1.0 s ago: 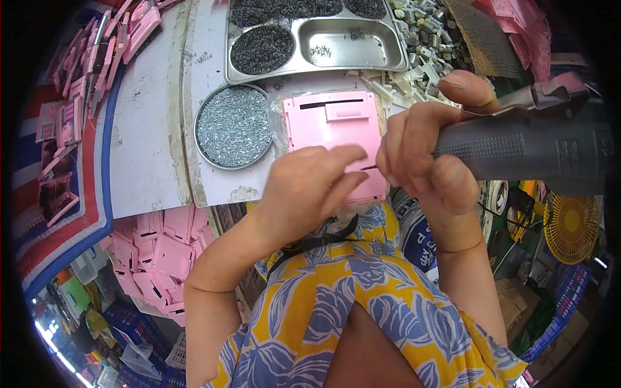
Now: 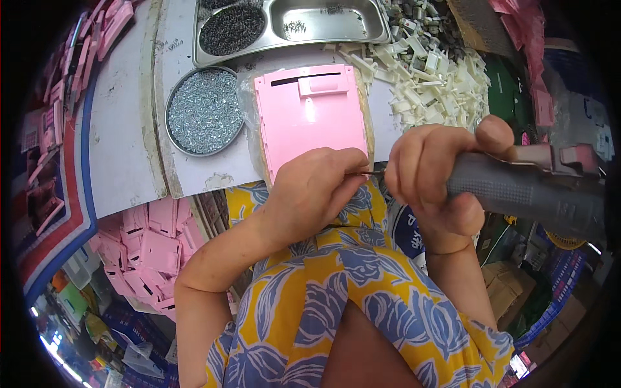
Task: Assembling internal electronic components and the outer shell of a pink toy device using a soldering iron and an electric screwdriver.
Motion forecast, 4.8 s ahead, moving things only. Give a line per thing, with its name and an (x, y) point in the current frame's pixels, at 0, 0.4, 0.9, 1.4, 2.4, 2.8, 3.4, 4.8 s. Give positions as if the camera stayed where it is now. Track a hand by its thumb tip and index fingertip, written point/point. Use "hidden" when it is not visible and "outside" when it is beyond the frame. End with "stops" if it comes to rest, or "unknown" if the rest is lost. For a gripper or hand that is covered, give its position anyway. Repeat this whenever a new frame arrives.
gray electric screwdriver: (519, 188) (523, 148) (485, 100) (514, 114) outside outside outside outside
left hand: (360, 180)/(362, 160) (271, 112)/(254, 84) (226, 105)/(220, 101) (343, 147)/(342, 136) (219, 98)/(210, 102) (239, 116)/(229, 116) (241, 130)/(229, 122) (239, 123)/(227, 124)
right hand: (467, 227)/(490, 99) (454, 144)/(467, 63) (373, 106)/(387, 59) (469, 133)/(454, 14) outside (254, 6)/outside (199, 20)/outside (232, 46)/(235, 19)

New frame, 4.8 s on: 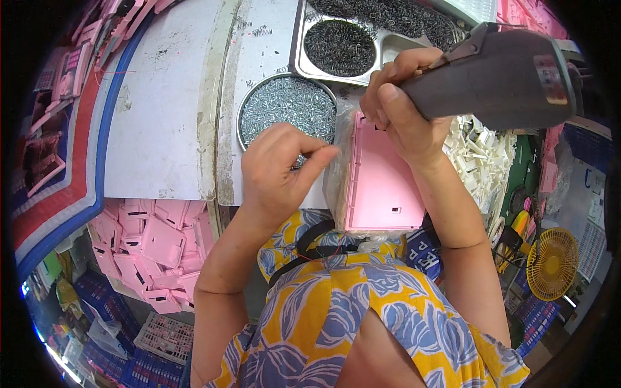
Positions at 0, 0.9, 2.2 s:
gray electric screwdriver: (485, 84) (510, 146) (468, 252)
left hand: (331, 152)/(320, 149) (337, 154)/(322, 157) (284, 201)/(297, 157)
right hand: (377, 85)/(391, 59) (398, 159)/(399, 101) (365, 256)/(380, 226)

